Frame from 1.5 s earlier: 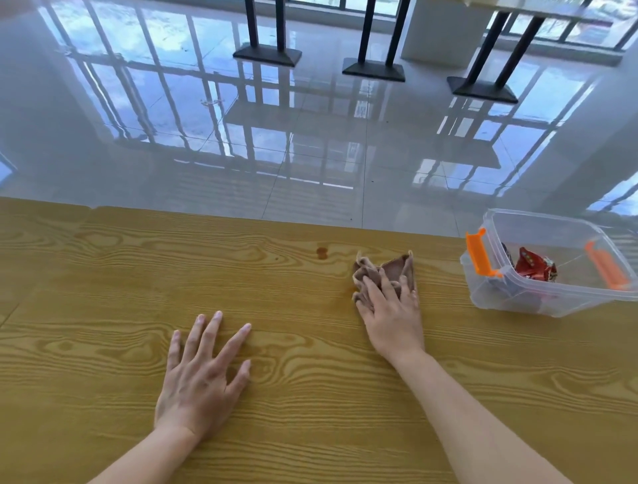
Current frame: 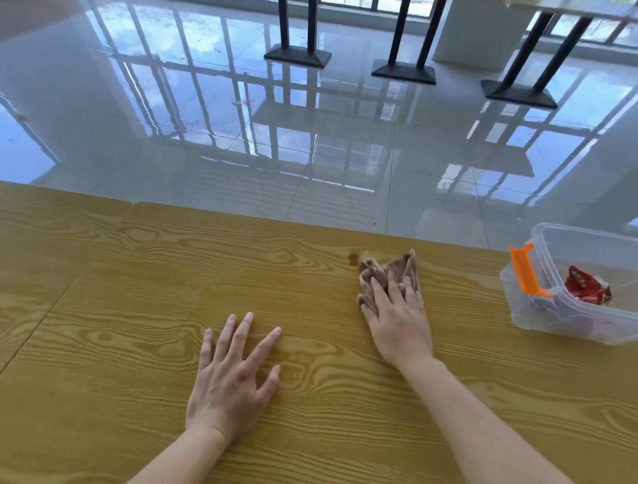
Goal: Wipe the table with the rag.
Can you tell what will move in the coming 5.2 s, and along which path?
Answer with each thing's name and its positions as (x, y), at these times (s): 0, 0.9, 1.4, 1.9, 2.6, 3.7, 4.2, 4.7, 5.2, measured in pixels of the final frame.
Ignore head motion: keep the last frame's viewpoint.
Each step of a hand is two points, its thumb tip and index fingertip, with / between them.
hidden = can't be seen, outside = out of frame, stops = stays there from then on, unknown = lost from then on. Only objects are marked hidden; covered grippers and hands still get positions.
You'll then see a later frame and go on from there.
brown rag: (389, 279) (366, 267) (342, 254) (309, 261) (384, 300) (243, 261) (251, 261) (298, 292) (327, 311)
left hand: (276, 368)/(275, 329) (276, 368)/(275, 331) (276, 369)/(274, 330) (277, 368)/(274, 329) (276, 368)/(275, 330) (121, 364)/(110, 327) stops
right hand: (365, 303)/(374, 278) (339, 285)/(344, 266) (322, 268)/(327, 254) (292, 284)/(295, 263) (374, 331)/(373, 305) (214, 279)/(224, 257) (226, 275)/(237, 254) (271, 317)/(292, 292) (306, 339)/(319, 311)

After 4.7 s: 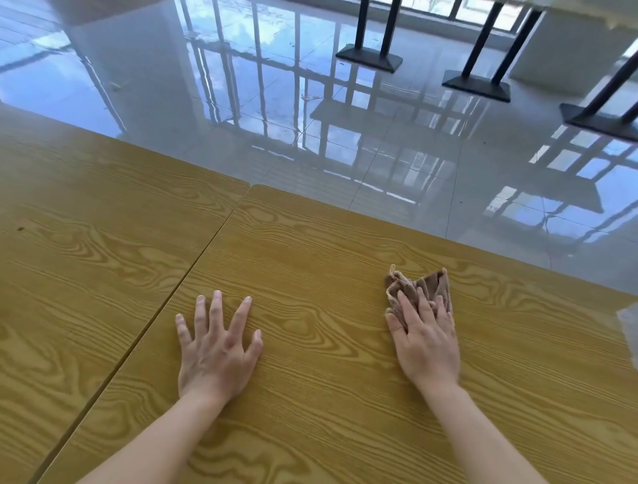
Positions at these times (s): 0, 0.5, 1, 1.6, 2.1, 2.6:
brown rag: (418, 293) (446, 317) (286, 309) (290, 298) (263, 254) (260, 238)
left hand: (257, 331)/(246, 297) (256, 330)/(245, 296) (258, 348)/(254, 294) (284, 329)/(287, 296) (257, 282)/(260, 251) (254, 261)/(258, 233)
right hand: (393, 313)/(405, 292) (425, 340)/(432, 316) (283, 350)/(275, 313) (310, 336)/(306, 300) (289, 278)/(279, 253) (288, 260)/(278, 238)

